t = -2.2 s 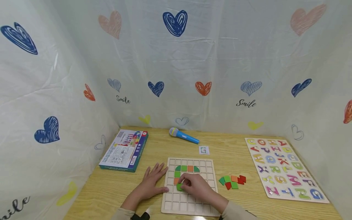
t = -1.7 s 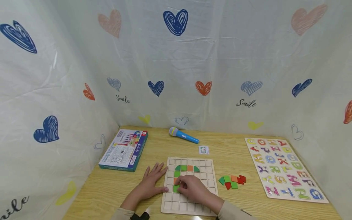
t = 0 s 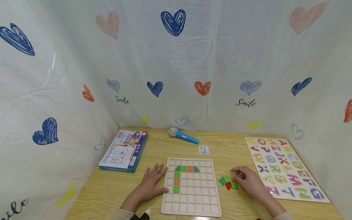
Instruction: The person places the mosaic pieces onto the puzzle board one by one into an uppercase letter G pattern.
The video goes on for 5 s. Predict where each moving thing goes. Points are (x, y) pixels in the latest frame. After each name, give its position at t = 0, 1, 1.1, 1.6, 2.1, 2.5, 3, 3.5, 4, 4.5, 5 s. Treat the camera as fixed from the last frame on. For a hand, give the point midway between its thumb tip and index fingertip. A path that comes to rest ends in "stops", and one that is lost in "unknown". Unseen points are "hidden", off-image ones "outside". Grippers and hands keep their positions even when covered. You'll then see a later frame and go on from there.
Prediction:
red quarter-circle tile: hidden (244, 177) (244, 177) (235, 175) (211, 179) (189, 188) (177, 196) stops
right hand: (231, 176) (243, 180) (243, 180) (235, 176) (209, 179) (187, 190) (175, 199) (175, 200) (175, 201) (179, 198) (201, 188)

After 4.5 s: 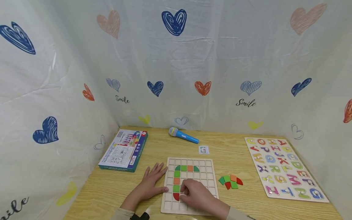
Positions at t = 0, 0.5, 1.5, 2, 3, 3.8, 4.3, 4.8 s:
light green square tile: (227, 178) (227, 178) (227, 179) (227, 178) (205, 182) (184, 196) stops
right hand: (179, 197) (201, 188) (227, 181) (226, 181) (204, 182) (182, 196) (181, 201) (188, 193)

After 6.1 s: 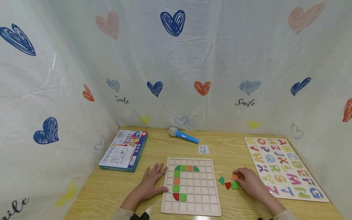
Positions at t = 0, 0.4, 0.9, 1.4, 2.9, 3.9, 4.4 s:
orange square tile: (235, 177) (233, 176) (219, 177) (201, 189) (191, 197) stops
right hand: (234, 180) (232, 177) (217, 178) (199, 190) (190, 198) (225, 186) (226, 187)

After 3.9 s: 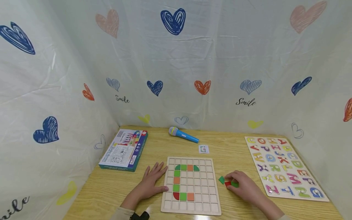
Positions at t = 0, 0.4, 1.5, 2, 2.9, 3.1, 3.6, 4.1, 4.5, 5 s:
dark green quarter-circle tile: (222, 180) (222, 180) (219, 181) (207, 187) (198, 197) stops
right hand: (225, 186) (226, 186) (219, 182) (206, 188) (196, 200) (195, 199) (199, 196) (222, 187) (232, 188) (235, 187)

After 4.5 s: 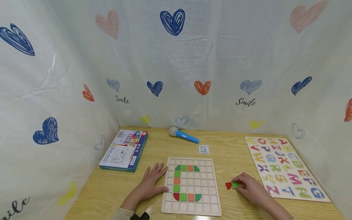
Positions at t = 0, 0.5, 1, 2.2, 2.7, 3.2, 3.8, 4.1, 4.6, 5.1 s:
light green square tile: (235, 185) (236, 185) (232, 180) (198, 190) stops
red quarter-circle tile: (228, 186) (228, 186) (228, 186) (228, 186) (228, 186) (228, 185) (228, 184) (229, 183) (226, 182) (217, 181)
right hand: (232, 188) (235, 188) (231, 182) (196, 190) (195, 191) (204, 186) (223, 186) (226, 188) (223, 185) (214, 183)

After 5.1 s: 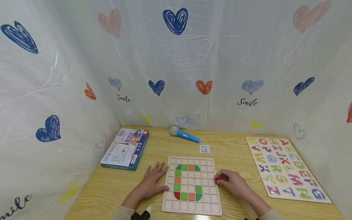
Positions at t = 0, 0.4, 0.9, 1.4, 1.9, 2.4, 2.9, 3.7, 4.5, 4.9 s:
red quarter-circle tile: (218, 180) (209, 179) (200, 180) (197, 181) stops
red quarter-circle tile: (241, 181) (241, 181) (241, 181) (241, 181) (241, 181) (241, 181) (241, 181) (241, 181) (222, 179) (205, 177)
right hand: (214, 182) (206, 180) (197, 181) (194, 182) (194, 183) (214, 179) (235, 180) (235, 181) (224, 179) (206, 177)

